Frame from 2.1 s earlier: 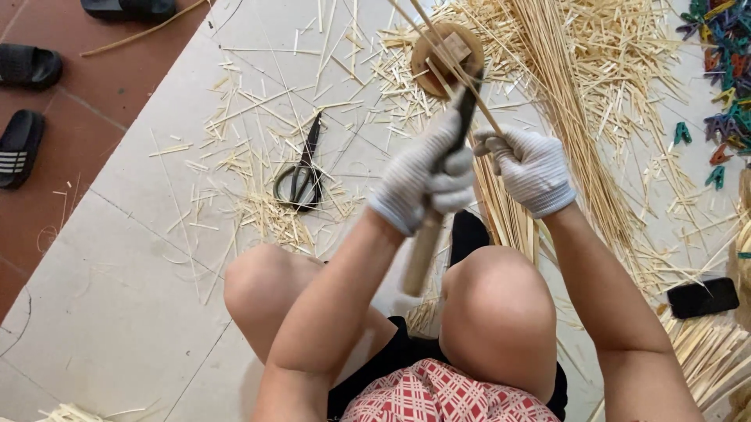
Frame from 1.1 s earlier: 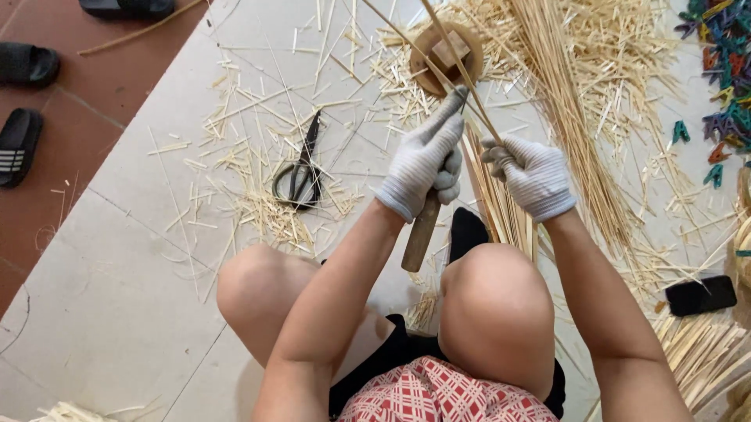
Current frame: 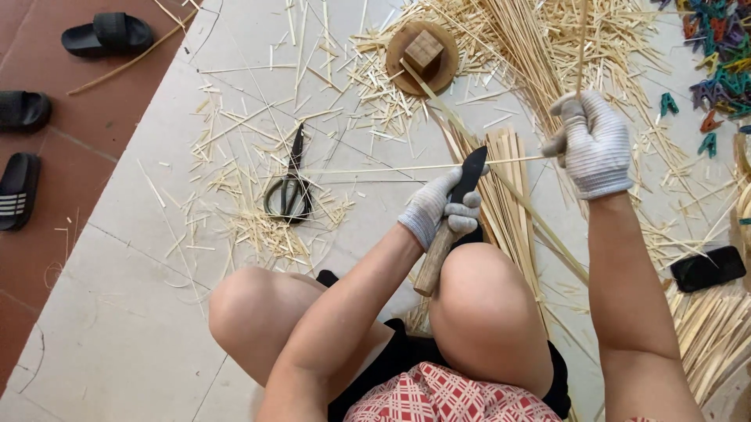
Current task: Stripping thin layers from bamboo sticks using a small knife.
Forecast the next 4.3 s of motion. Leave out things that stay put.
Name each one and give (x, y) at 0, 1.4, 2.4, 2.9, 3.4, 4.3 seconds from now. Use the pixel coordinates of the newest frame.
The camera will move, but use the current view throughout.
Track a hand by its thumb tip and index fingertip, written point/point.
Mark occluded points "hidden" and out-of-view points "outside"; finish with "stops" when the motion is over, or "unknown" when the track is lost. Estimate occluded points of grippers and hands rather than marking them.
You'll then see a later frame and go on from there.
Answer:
knife with dark blade and wooden handle: (452, 220) (462, 174) (398, 230) (399, 238) (349, 194) (387, 186)
thin bamboo strip: (580, 82) (252, 375) (484, 168) (509, 136) (447, 113) (406, 79)
left hand: (461, 167)/(484, 169) (457, 194)/(459, 149) (407, 220)/(436, 180) (416, 227)/(444, 189) (336, 138)/(395, 113) (369, 108)/(390, 129)
right hand: (569, 102)/(555, 113) (336, 340)/(251, 368) (453, 185)/(449, 168) (456, 196)/(454, 177) (448, 116)/(448, 107) (462, 108)/(462, 106)

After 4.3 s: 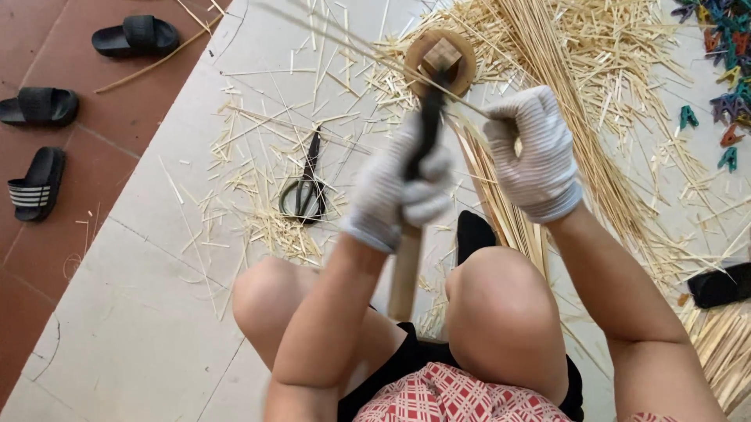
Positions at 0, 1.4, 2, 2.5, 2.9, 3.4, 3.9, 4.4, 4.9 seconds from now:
knife with dark blade and wooden handle: (417, 193) (440, 201) (427, 191) (426, 187) (431, 189) (442, 197) (456, 209) (454, 208) (461, 215)
thin bamboo strip: (440, 89) (461, 91) (459, 96) (459, 101) (467, 104) (469, 102) (485, 98) (488, 104) (495, 124)
left hand: (404, 116)/(424, 137) (450, 135)/(455, 97) (434, 121)/(443, 82) (431, 121)/(448, 90) (442, 127)/(452, 91) (460, 139)/(468, 107) (474, 146)/(485, 134) (485, 162)/(483, 131) (495, 172)/(495, 143)
right hand: (494, 120)/(495, 119) (492, 140)/(495, 139) (496, 150)/(498, 146) (496, 156)/(503, 154) (494, 161)/(501, 157) (491, 165)/(498, 158) (498, 168)/(501, 157) (496, 169)/(497, 157) (509, 166)/(509, 158)

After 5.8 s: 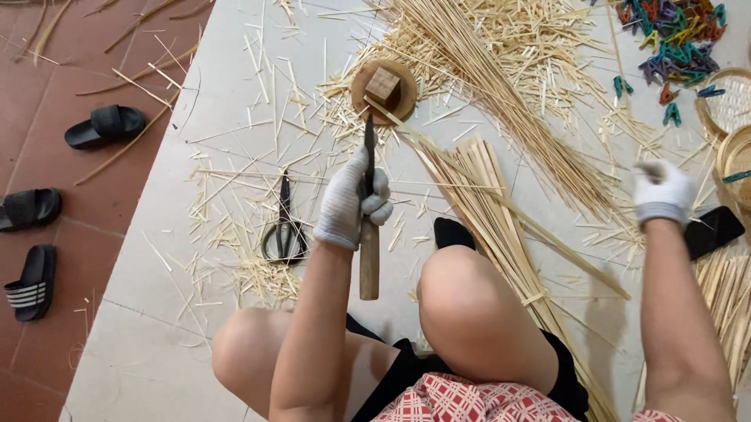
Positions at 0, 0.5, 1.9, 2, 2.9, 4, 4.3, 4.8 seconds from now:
knife with dark blade and wooden handle: (370, 205) (379, 210) (397, 252) (398, 252) (346, 214) (396, 213) (367, 207) (405, 217)
thin bamboo strip: (625, 100) (684, 72) (475, 134) (473, 134) (390, 128) (336, 100) (346, 95) (352, 95)
left hand: (357, 148)/(373, 175) (360, 155)/(396, 166) (401, 240)/(422, 192) (400, 236)/(424, 191) (315, 156)/(347, 170) (375, 154)/(401, 154) (349, 143)/(374, 145) (389, 151)/(406, 160)
right hand: (634, 173)/(638, 166) (729, 95)/(731, 94) (427, 183)/(432, 180) (425, 186)/(433, 181) (434, 139)/(433, 137) (428, 131)/(426, 125) (436, 133)/(435, 131) (432, 139)/(430, 133)

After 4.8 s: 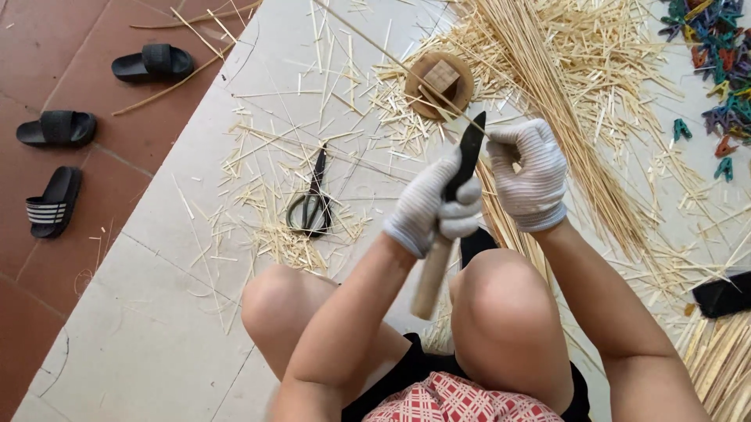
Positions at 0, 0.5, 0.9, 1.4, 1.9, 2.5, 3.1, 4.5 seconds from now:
knife with dark blade and wooden handle: (451, 215) (417, 196) (454, 200) (397, 178) (403, 195) (420, 193) (366, 178) (410, 190)
thin bamboo strip: (422, 82) (503, 142) (521, 110) (397, 113) (396, 115) (399, 121) (456, 162) (424, 147)
left hand: (449, 146)/(464, 157) (420, 124)/(430, 125) (471, 158)/(484, 149) (406, 130)/(413, 118) (424, 147)/(422, 117) (437, 156)/(438, 144) (373, 124)/(375, 116) (432, 155)/(431, 136)
right hand: (493, 142)/(494, 135) (540, 117)/(547, 114) (520, 108)/(527, 102) (560, 138)/(553, 115) (494, 181)/(493, 169) (490, 182)/(488, 170) (576, 209)/(573, 196) (513, 209)/(496, 217)

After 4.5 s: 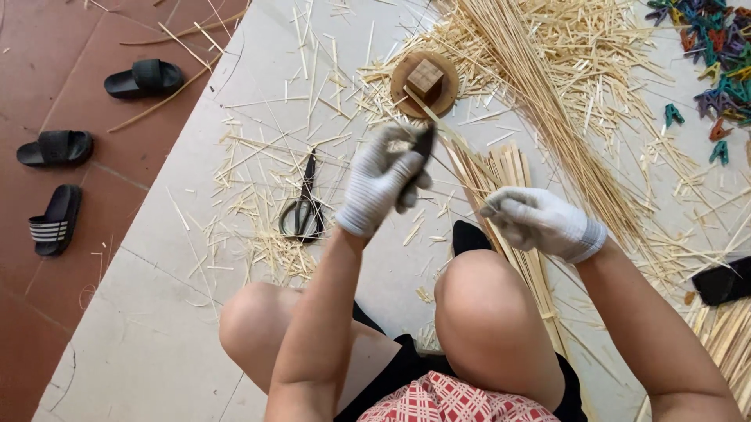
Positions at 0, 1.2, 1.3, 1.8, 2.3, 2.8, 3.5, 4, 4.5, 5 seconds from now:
knife with dark blade and wooden handle: (397, 191) (392, 190) (397, 196) (341, 159) (310, 187) (287, 191) (342, 161) (364, 172) (394, 248) (396, 253)
thin bamboo strip: (411, 147) (382, 119) (388, 121) (469, 185) (554, 71) hidden hidden hidden hidden hidden
thin bamboo strip: hidden hidden hidden hidden (388, 182) (340, 196) (391, 129) (401, 140) (476, 218) (425, 128)
left hand: (416, 155)/(415, 136) (422, 162)/(426, 144) (418, 164)/(422, 144) (340, 113)/(345, 104) (270, 126)/(290, 121) (237, 147)/(256, 133) (325, 118)/(350, 104) (333, 117)/(365, 112) (402, 214)/(425, 173) (402, 238)/(426, 237)
right hand: (502, 204)/(486, 213) (497, 212)/(491, 217) (504, 218)/(498, 223) (596, 258)/(590, 258) (558, 91)/(571, 70) (423, 182)/(419, 174) (636, 189)/(635, 183) unknown

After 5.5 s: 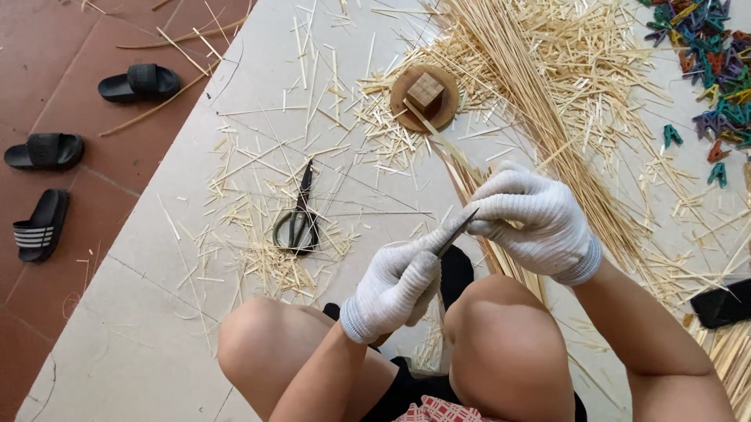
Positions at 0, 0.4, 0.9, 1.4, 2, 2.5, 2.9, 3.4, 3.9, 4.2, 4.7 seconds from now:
knife with dark blade and wooden handle: (417, 270) (424, 265) (415, 235) (389, 220) (422, 229) (393, 216) (397, 218) (427, 238) (406, 226) (417, 229) (425, 231)
thin bamboo strip: (528, 176) (536, 170) (433, 172) (378, 151) (370, 143) (352, 136) (344, 132) (352, 137) (367, 130) (368, 128) (382, 131)
left hand: (432, 256)/(458, 230) (421, 232)/(441, 259) (399, 179)/(422, 196) (386, 168)/(403, 191) (409, 169)/(424, 179) (383, 160)/(403, 183) (389, 162)/(406, 189) (413, 170)/(426, 193) (400, 168)/(415, 182) (410, 171)/(425, 176) (420, 174)/(436, 166)
right hand: (470, 229)/(470, 214) (461, 214)/(458, 201) (464, 170)/(463, 161) (468, 169)/(469, 162) (459, 168)/(457, 159) stops

